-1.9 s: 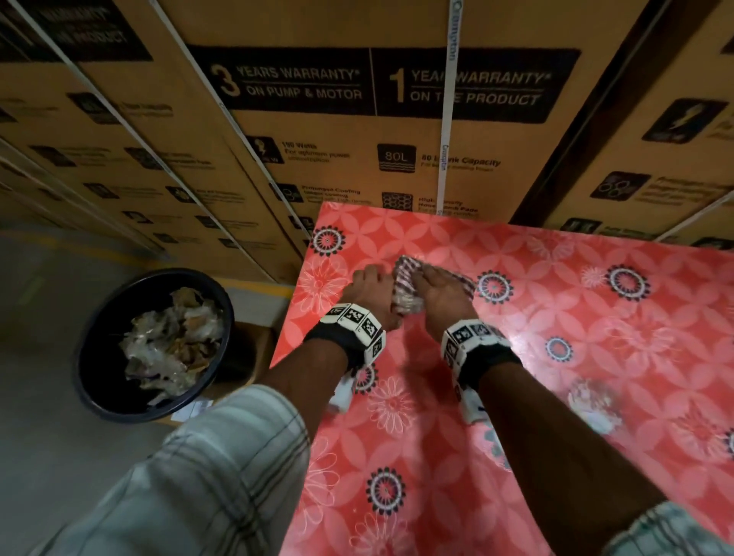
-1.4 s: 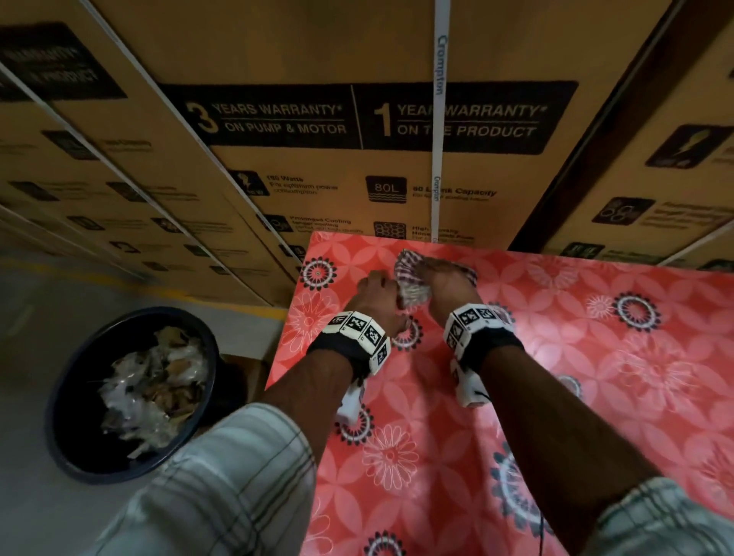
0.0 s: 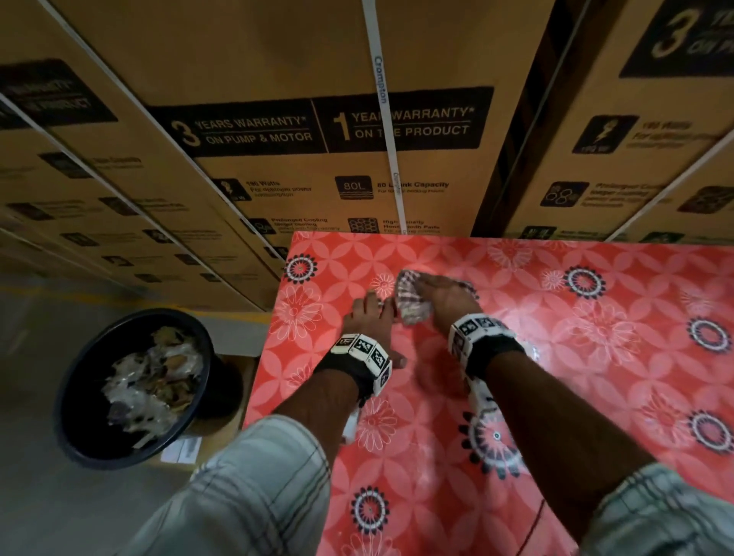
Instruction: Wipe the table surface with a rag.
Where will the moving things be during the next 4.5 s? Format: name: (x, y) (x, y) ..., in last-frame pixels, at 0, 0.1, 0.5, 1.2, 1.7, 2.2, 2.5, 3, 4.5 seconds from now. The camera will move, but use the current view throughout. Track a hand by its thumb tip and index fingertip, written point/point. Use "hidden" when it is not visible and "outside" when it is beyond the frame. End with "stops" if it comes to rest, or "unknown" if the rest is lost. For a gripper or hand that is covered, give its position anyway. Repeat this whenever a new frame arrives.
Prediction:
red and white checked rag: (417, 295) (417, 286) (425, 331) (429, 397) (433, 475) (439, 527) outside outside outside
left hand: (405, 363)/(387, 297) (403, 361)/(387, 295) (410, 409)/(394, 329) (406, 474)/(390, 395) outside/(400, 479) outside/(403, 533) outside/(404, 555) outside outside
right hand: (436, 303)/(414, 276) (438, 291)/(415, 266) (435, 342)/(419, 314) (447, 409)/(427, 375) (456, 493)/(430, 450) (465, 552)/(435, 502) outside outside outside

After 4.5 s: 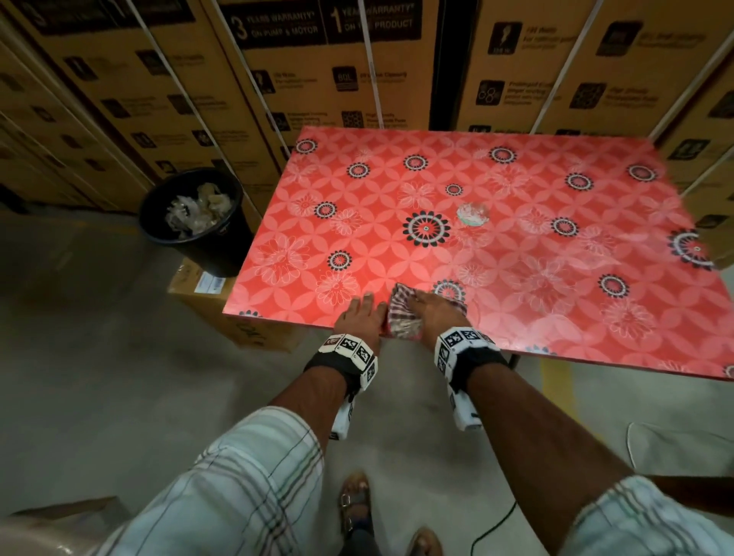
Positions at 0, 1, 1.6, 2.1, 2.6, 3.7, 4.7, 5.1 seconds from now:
red and white checked rag: (408, 311) (415, 261) (421, 233) (423, 207) (422, 172) (424, 136) (453, 133) (452, 157)
left hand: (380, 338)/(382, 298) (388, 271)/(391, 252) (409, 230)/(403, 209) (396, 203)/(400, 185) (399, 182)/(402, 176) (422, 161)/(414, 142) (435, 170)/(427, 145) (437, 169)/(428, 149)
right hand: (423, 320)/(406, 290) (430, 265)/(415, 248) (422, 246)/(416, 223) (426, 209)/(419, 197) (433, 173)/(424, 169) (436, 146)/(425, 128) (458, 131)/(449, 122) (457, 169)/(451, 147)

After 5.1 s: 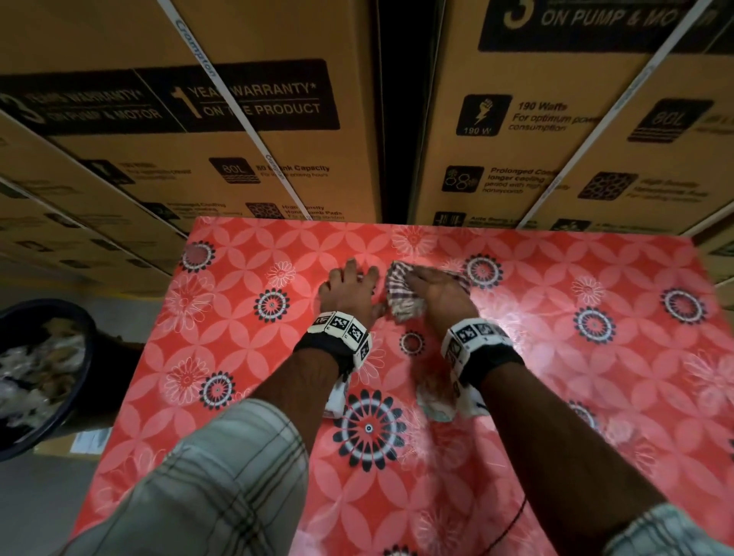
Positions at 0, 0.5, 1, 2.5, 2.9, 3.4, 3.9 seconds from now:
red and white checked rag: (409, 288) (414, 311) (415, 359) (418, 529) outside outside outside
left hand: (387, 305)/(374, 268) (395, 343)/(378, 288) (400, 416)/(384, 345) outside/(381, 481) outside/(380, 516) outside/(377, 547) outside
right hand: (416, 309)/(407, 270) (422, 335)/(410, 295) (440, 369)/(411, 338) outside/(414, 501) outside/(422, 519) outside outside

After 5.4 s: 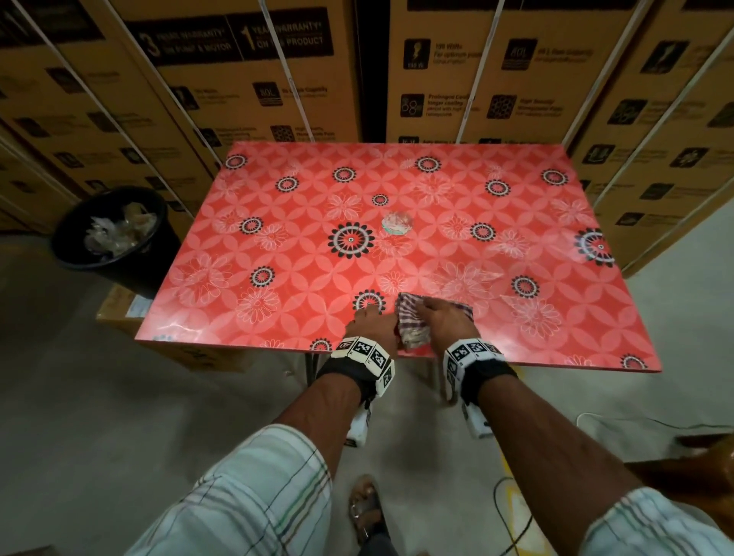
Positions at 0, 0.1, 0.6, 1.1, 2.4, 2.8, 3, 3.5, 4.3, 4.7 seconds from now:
red and white checked rag: (417, 318) (416, 310) (417, 278) (416, 254) (424, 198) (419, 169) (423, 175) (421, 154) (434, 148) (446, 147)
left hand: (395, 336)/(390, 317) (392, 329)/(390, 304) (385, 299)/(392, 283) (392, 253)/(395, 242) (409, 197)/(403, 192) (405, 189)/(400, 179) (408, 182)/(401, 166) (426, 176)/(404, 161) (439, 183)/(424, 157) (439, 186)/(425, 156)
right hand: (430, 322)/(419, 297) (429, 315)/(417, 289) (424, 278)/(417, 259) (426, 261)/(416, 242) (436, 198)/(424, 189) (435, 170)/(421, 163) (436, 174)/(421, 168) (432, 152)/(421, 148) (451, 149)/(437, 140) (464, 146)/(448, 138)

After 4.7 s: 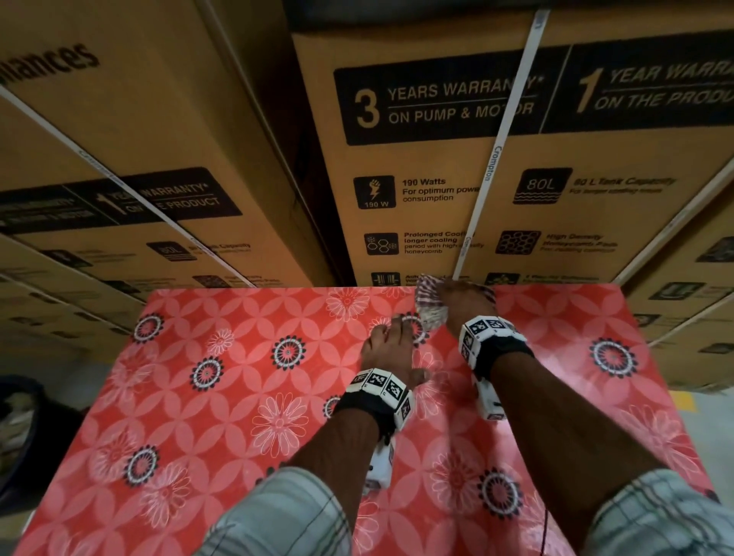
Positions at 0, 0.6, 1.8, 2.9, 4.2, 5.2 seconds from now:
red and white checked rag: (436, 300) (443, 336) (460, 478) outside outside outside
left hand: (428, 373)/(406, 318) (435, 414)/(416, 354) outside/(424, 471) outside outside outside
right hand: (462, 304)/(440, 284) (464, 342)/(443, 315) (475, 486)/(456, 440) outside outside outside

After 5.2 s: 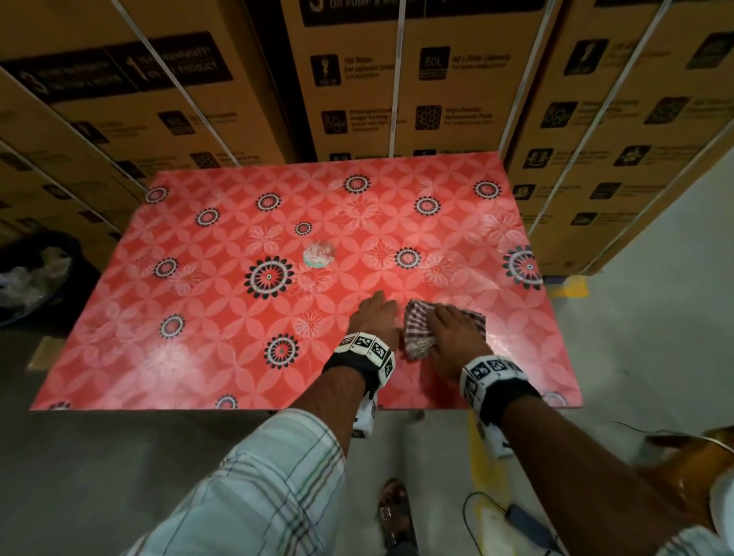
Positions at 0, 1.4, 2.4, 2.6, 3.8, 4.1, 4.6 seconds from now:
red and white checked rag: (425, 326) (422, 229) (413, 173) (416, 185) (441, 161) (443, 196) (445, 207)
left hand: (396, 329)/(392, 300) (403, 233)/(397, 222) (399, 214)/(394, 186) (400, 215)/(394, 192) (421, 207)/(402, 176) (425, 206)/(403, 180) (430, 238)/(409, 194)
right hand: (426, 344)/(428, 305) (432, 238)/(423, 213) (430, 182)/(413, 163) (433, 187)/(418, 177) (454, 163)/(438, 151) (450, 204)/(437, 183) (454, 212)/(444, 195)

